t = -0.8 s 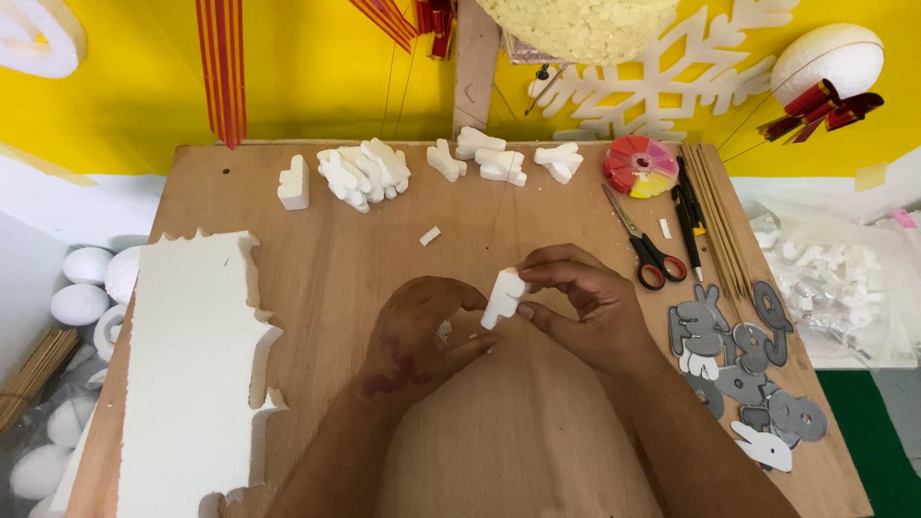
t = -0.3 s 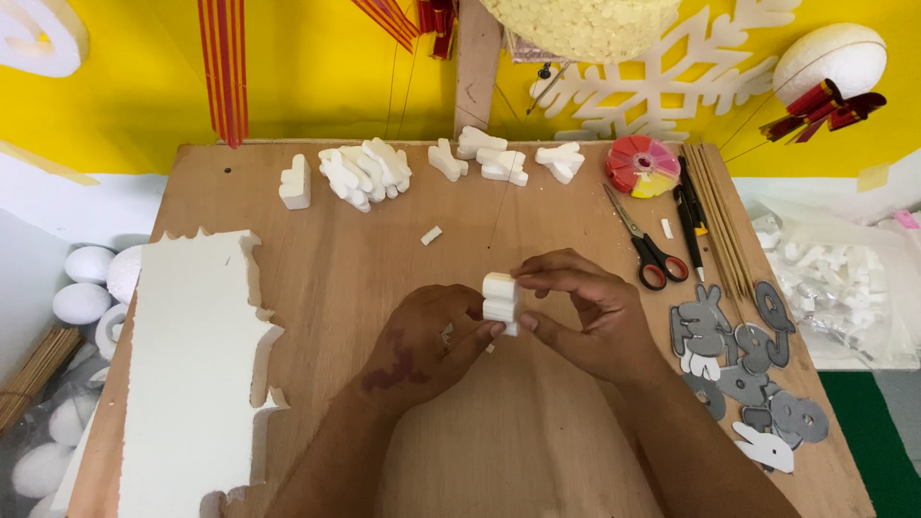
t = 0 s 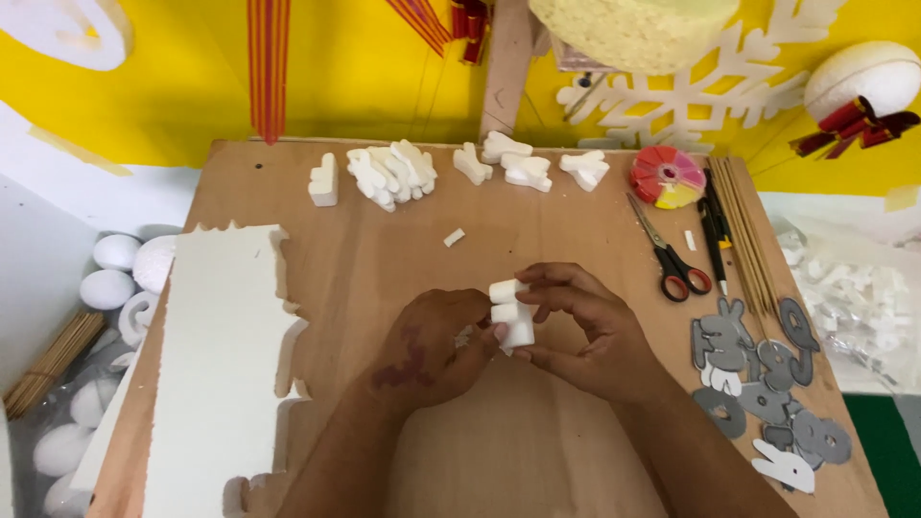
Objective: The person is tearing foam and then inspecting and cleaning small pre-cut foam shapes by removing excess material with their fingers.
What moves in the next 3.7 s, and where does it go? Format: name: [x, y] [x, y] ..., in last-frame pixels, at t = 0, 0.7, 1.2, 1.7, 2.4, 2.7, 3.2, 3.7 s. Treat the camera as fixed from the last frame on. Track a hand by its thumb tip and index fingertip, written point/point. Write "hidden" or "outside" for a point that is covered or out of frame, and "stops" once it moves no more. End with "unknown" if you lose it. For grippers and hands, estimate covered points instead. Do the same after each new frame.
white foam letter F: [511, 314] [349, 233] [342, 223] stops
small white foam offcut: [453, 237] [453, 237] [453, 237] [453, 237] [453, 237] [474, 285] [534, 299] [602, 314]
left hand: [499, 321]/[486, 339] [445, 328]/[451, 326] [438, 314]/[441, 318] [435, 306]/[442, 317] [438, 291]/[445, 248] [460, 320]/[474, 297] [488, 347]/[508, 350] [491, 341]/[514, 347]
right hand: [515, 351]/[517, 297] [344, 265]/[336, 211] [336, 256]/[326, 199] [357, 282]/[349, 278] [501, 361]/[487, 347] [554, 358]/[543, 344] [553, 353]/[541, 305] [516, 371]/[527, 294]

